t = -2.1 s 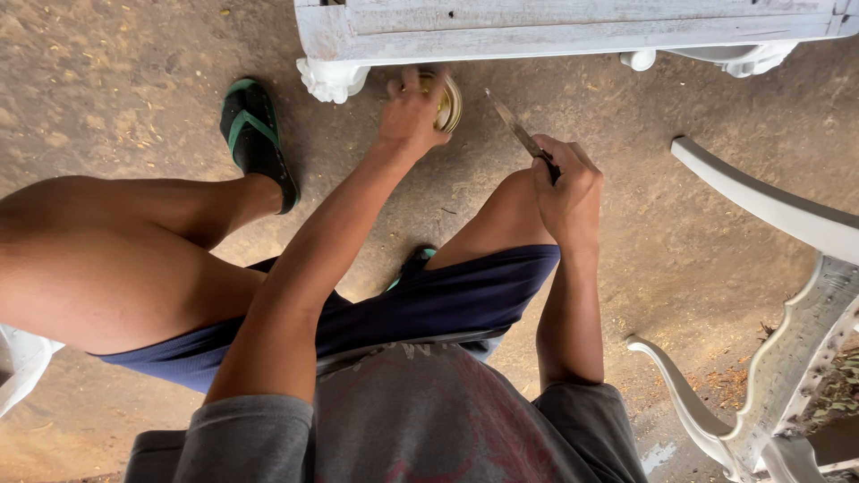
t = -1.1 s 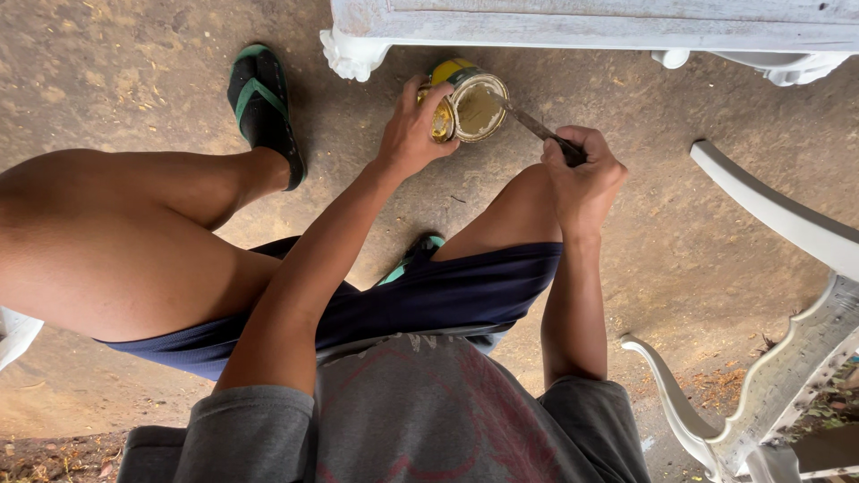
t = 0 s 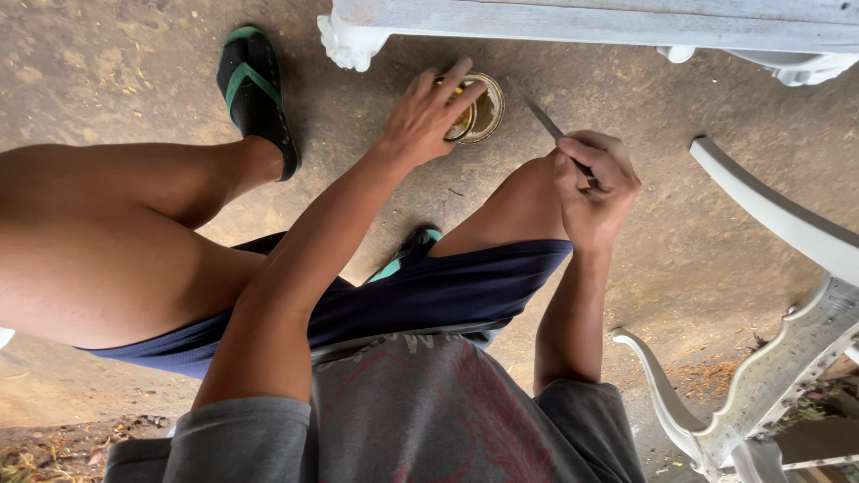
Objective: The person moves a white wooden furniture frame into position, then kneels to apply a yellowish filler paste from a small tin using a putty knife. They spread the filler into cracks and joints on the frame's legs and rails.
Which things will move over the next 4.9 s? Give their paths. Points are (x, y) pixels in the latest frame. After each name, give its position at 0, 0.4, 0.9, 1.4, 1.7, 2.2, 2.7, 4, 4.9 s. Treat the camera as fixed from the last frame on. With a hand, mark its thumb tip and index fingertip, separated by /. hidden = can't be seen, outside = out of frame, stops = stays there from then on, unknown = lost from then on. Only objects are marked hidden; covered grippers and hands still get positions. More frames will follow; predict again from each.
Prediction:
knife with dark handle: (561, 140) (557, 108) (606, 137) (592, 132) (574, 149) (584, 170) (586, 159) (544, 140) (492, 78)
round gold tin lid: (454, 110) (462, 99) (444, 95) (439, 95) (437, 94) (438, 92) (455, 94) (424, 89) (431, 94)
small yellow tin of filler: (481, 107) (481, 107) (481, 107) (481, 107) (481, 107) (481, 107) (481, 107) (481, 107) (458, 83)
left hand: (449, 144)/(486, 73) (475, 132)/(461, 51) (469, 120)/(442, 50) (464, 119)/(440, 49) (463, 118)/(439, 49) (464, 115)/(438, 48) (481, 117)/(478, 51) (456, 105)/(432, 43) (463, 109)/(437, 48)
right hand: (562, 151)/(564, 143) (587, 114)/(584, 107) (609, 163)/(613, 154) (593, 171)/(605, 164) (574, 177)/(571, 194) (577, 201)/(576, 211) (594, 195)/(593, 200) (545, 143)/(550, 133) (483, 70)/(482, 52)

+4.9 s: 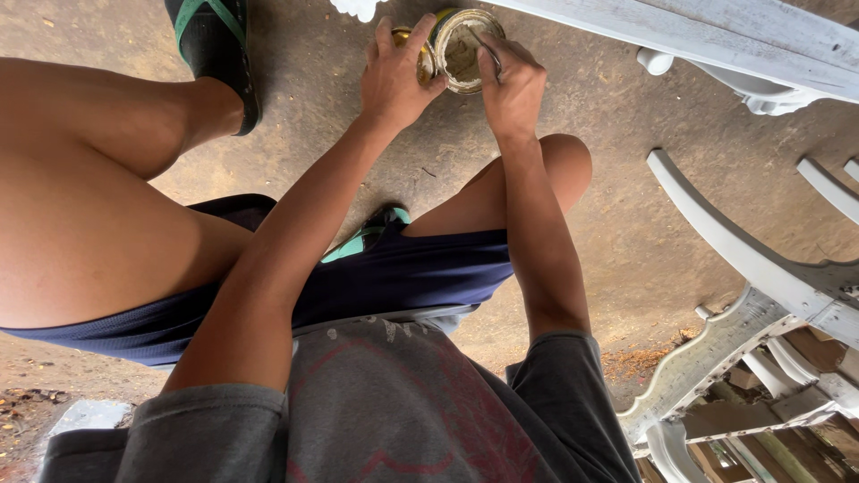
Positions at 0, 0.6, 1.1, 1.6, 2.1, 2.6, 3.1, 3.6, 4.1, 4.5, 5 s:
knife with dark handle: (489, 52) (481, 55) (481, 55) (483, 37) (553, 70) (586, 61) (594, 42) (595, 62) (617, 76) (647, 129) (821, 159)
round gold tin lid: (419, 59) (416, 61) (418, 61) (417, 59) (411, 51) (474, 34) (480, 37) (486, 42) stops
white carved wooden furniture frame: (644, 24) (644, 24) (644, 24) (644, 24) (644, 24) (644, 24) (644, 24) outside outside hidden hidden
left hand: (450, 81)/(432, 8) (450, 81)/(432, 6) (452, 80)/(434, 5) (449, 79)/(432, 4) (453, 68)/outside (481, 88)/(509, 3) (526, 53)/(601, 39) outside outside unknown
right hand: (480, 42)/(482, 22) (468, 36)/(471, 15) (466, 36)/(469, 17) (493, 33)/(492, 21) (600, 76)/(589, 75) (626, 82)/(611, 81) (610, 63)/(613, 45) (592, 85)/(600, 60) (589, 106)/(595, 92) (623, 146)/(620, 141) (783, 179)/(781, 167)

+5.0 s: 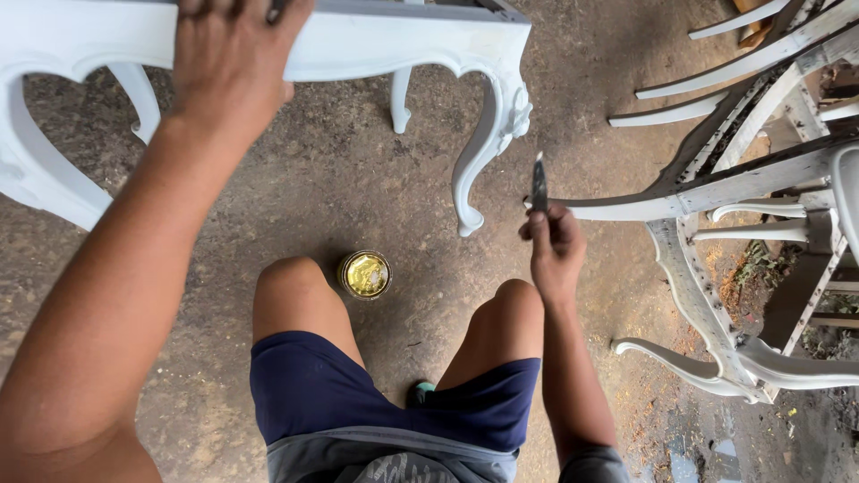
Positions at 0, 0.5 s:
knife with dark handle: (540, 195) (529, 47)
white carved wooden furniture frame: (268, 40) (270, 86)
left hand: (280, 84)/outside (291, 138)/(315, 58)
right hand: (537, 215)/(533, 210) (534, 79)/(531, 65)

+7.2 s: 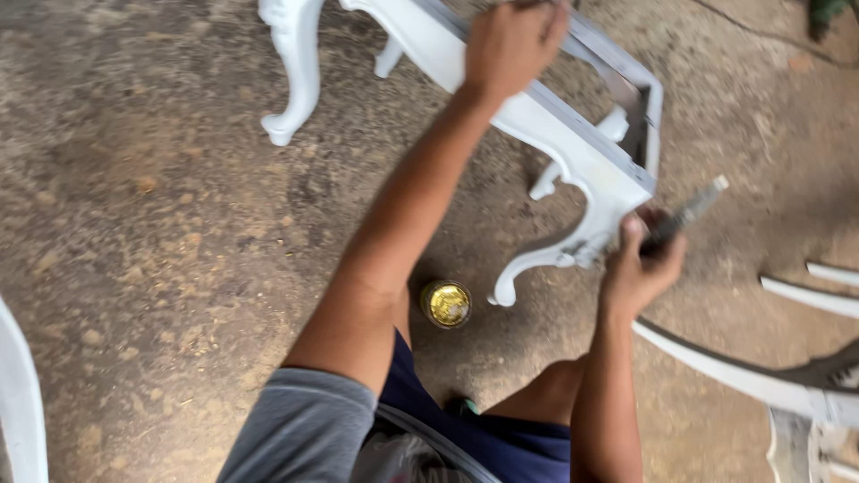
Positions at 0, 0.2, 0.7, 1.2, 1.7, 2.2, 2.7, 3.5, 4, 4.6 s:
knife with dark handle: (679, 220) (657, 244) (611, 249) (607, 253) (662, 241) (645, 245) (628, 248) (633, 220) (630, 215) (631, 212)
white carved wooden furniture frame: (517, 101) (498, 77) (495, 72) (484, 78) (501, 136) (489, 130) (502, 139) (500, 131) stops
left hand: outside/(553, 16) outside/(561, 29) (596, 45)/(581, 35) (426, 91)/(466, 40) (436, 160)/(463, 109) (457, 167)/(453, 110) (502, 115)/(484, 109) (482, 91)/(459, 100) (480, 88)/(450, 102) (486, 93)/(453, 104)
right hand: (632, 221)/(647, 218) (600, 235)/(636, 230) (571, 238)/(612, 236) (583, 239)/(625, 234) (630, 242)/(676, 225) (543, 217)/(616, 191) (611, 262)/(642, 249) (604, 237)/(639, 221) stops

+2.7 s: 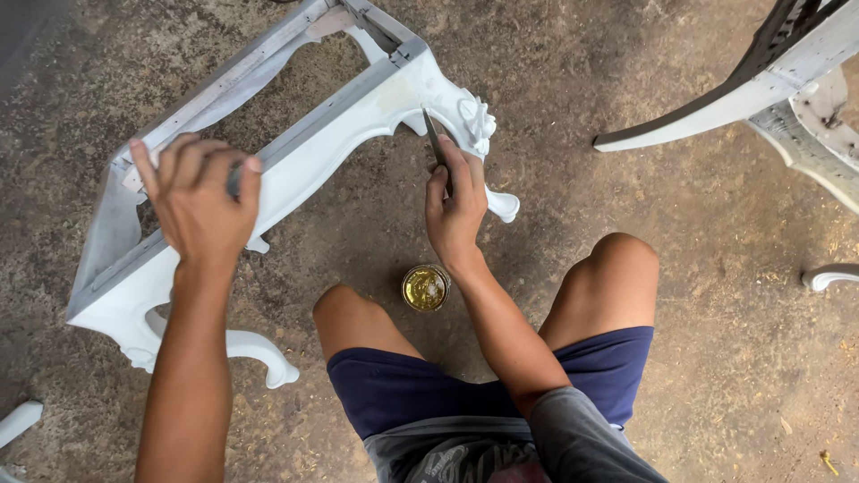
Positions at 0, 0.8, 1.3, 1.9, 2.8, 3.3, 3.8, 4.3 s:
knife with dark handle: (438, 148) (417, 123) (414, 121) (410, 119) (414, 118) (404, 123) (410, 112) (404, 118)
left hand: (246, 158)/(238, 163) (214, 160)/(215, 178) (214, 156)/(216, 184) stops
right hand: (443, 168)/(443, 139) (420, 155)/(414, 124) (420, 159)/(414, 120) (421, 155)/(411, 118) (424, 158)/(416, 120) (420, 157)/(407, 122) stops

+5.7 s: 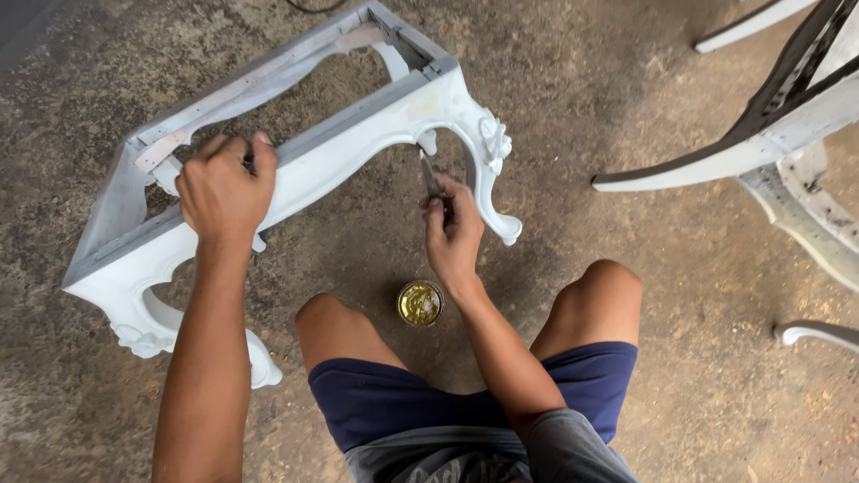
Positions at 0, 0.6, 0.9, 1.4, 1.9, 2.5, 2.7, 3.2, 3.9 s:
knife with dark handle: (432, 181) (480, 183) (494, 187) (479, 194) (497, 200) (446, 150) (449, 144) (444, 139) hidden
white carved wooden furniture frame: (285, 164) (280, 157) (276, 152) (275, 157) (286, 165) (292, 182) (290, 183) (292, 183) (307, 144)
left hand: (257, 140)/(246, 158) (268, 129)/(256, 143) (263, 125)/(254, 134) (262, 131)/(249, 136) (320, 110)/(304, 120) (326, 124)/(317, 142) (328, 126)/(320, 144) (332, 128)/(321, 149) (361, 98)/(348, 103)
right hand: (437, 201)/(435, 178) (482, 196)/(485, 177) (493, 202)/(495, 185) (479, 206)/(480, 194) (494, 210)/(499, 199) (446, 169)/(450, 145) (448, 168)/(451, 137) (440, 166)/(443, 136) unknown

